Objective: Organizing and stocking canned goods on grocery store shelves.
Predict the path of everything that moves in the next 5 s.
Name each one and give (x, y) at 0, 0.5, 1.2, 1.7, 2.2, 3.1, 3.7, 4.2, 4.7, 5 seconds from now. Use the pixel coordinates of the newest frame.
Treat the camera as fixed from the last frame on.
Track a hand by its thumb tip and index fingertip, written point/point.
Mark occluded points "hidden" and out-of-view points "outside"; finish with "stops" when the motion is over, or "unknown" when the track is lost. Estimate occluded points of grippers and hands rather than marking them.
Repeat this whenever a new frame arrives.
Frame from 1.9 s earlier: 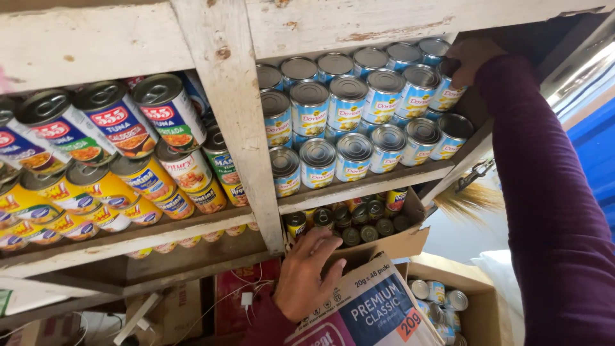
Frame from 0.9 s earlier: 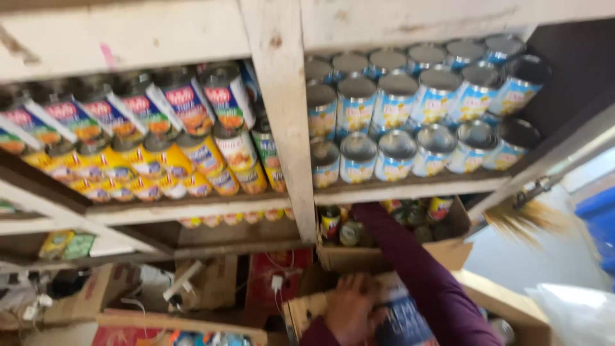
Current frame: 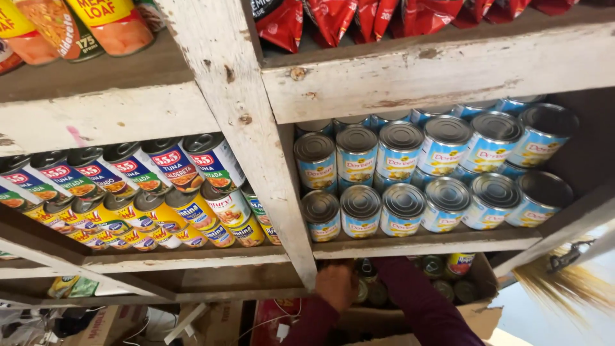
blue Doreen milk can: hidden hidden (371, 289) (371, 328) (356, 312) (363, 320) (373, 291) (410, 257) (448, 225) (500, 177)
left hand: (355, 278)/(352, 266) (368, 299)/(369, 275) (377, 330)/(350, 291) outside outside/(357, 329) (325, 318)/(357, 333) outside/(367, 313) (443, 342)/(411, 300) (495, 302)/(468, 252) (544, 234)/(526, 206)
right hand: (383, 210)/(376, 194) (367, 190)/(361, 183) (380, 325)/(391, 305) (394, 316)/(359, 326) outside/(376, 337) outside/(374, 335) (419, 323)/(395, 305) (458, 325)/(467, 311) (500, 285)/(523, 279) (563, 218)/(581, 210)

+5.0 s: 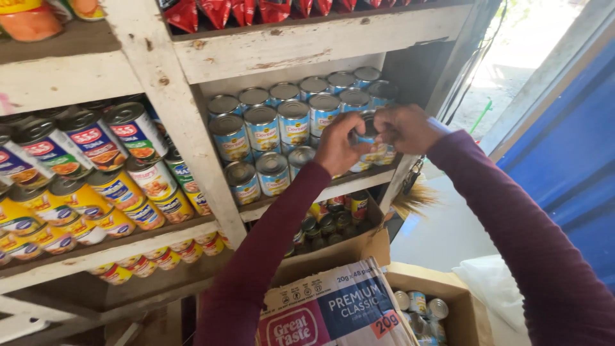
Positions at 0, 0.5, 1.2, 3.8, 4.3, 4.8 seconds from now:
blue Doreen milk can: (368, 136) (387, 127) (389, 126) (388, 121) stops
left hand: (375, 151)/(360, 133) (392, 124)/(385, 113) (387, 119)/(388, 113) unknown
right hand: (383, 139)/(388, 131) (395, 114)/(400, 113) (401, 114)/(400, 115) unknown

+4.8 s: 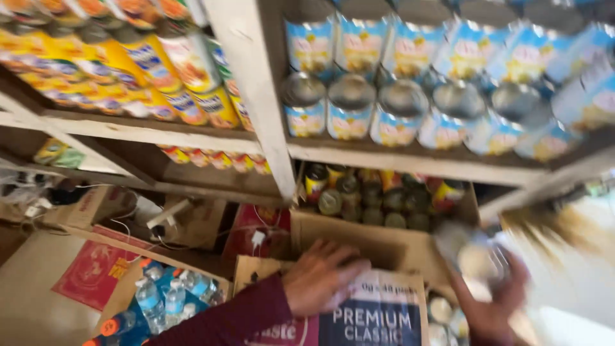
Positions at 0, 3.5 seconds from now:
blue Doreen milk can: (479, 261) (379, 194)
Great Taste cardboard box: (332, 312) (348, 291)
right hand: (449, 271)/(500, 250) outside/(430, 340)

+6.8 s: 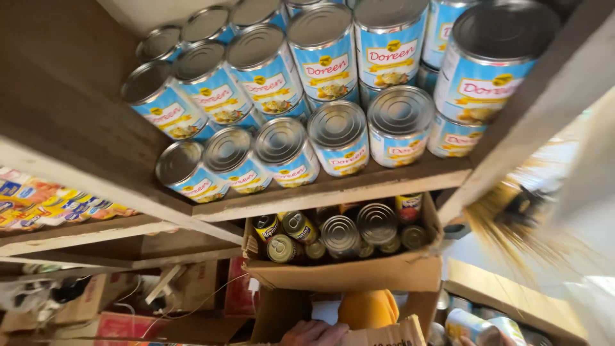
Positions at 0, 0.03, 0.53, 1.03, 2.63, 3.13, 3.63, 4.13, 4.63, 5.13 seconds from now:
blue Doreen milk can: hidden hidden hidden hidden hidden hidden hidden (365, 331) (297, 300) (287, 291)
pair of blue Doreen milk cans: (482, 329) (485, 331) (382, 239) (335, 205) hidden hidden (344, 198) (344, 198) (344, 198) hidden
Great Taste cardboard box: (360, 338) (361, 337) outside outside hidden hidden hidden outside stops
left hand: (333, 342)/(341, 325) (336, 344)/(342, 325) outside/(345, 328) outside/(336, 328) unknown
right hand: outside/(502, 316) outside/(503, 316) (365, 282)/(392, 235) (322, 215)/(347, 180) unknown

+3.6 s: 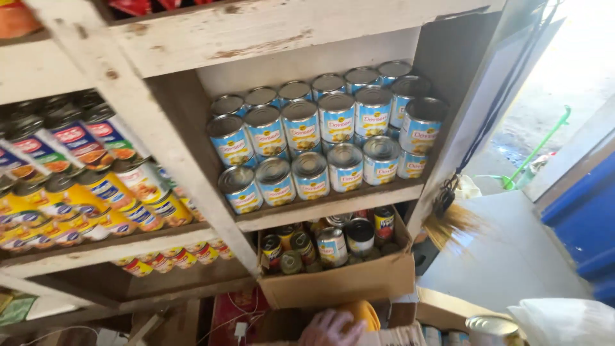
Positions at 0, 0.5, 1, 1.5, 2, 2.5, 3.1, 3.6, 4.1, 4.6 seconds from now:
blue Doreen milk can: hidden (360, 309) (311, 284) (304, 275) (346, 203) (367, 138) (377, 136) (378, 146) stops

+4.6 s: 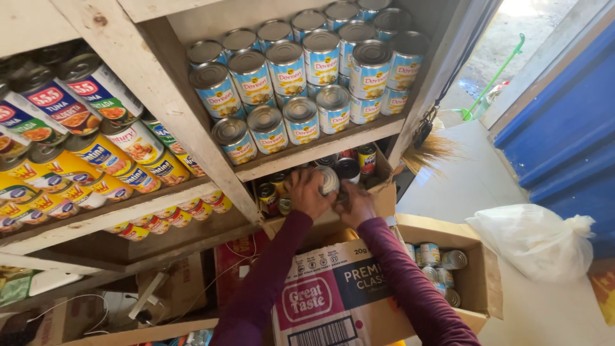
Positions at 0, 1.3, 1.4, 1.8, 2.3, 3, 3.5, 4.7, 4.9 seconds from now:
blue Doreen milk can: (325, 182) (323, 252) (320, 251) (307, 244) (301, 242) (307, 208) (326, 104) (335, 88) (335, 88)
left hand: (335, 193)/(321, 182) (315, 230)/(317, 234) (304, 222)/(311, 232) (299, 246)/(292, 223) (284, 248)/(279, 230) (315, 234)/(289, 178) (335, 126)/(305, 78) (324, 126)/(299, 85) (310, 198)/(300, 183)
right hand: (337, 207)/(341, 184) (333, 234)/(315, 240) (331, 232)/(311, 243) (325, 223)/(311, 225) (315, 215)/(288, 226) (327, 204)/(328, 176) (341, 142)/(346, 113) (348, 158)/(347, 138) (346, 182)/(348, 162)

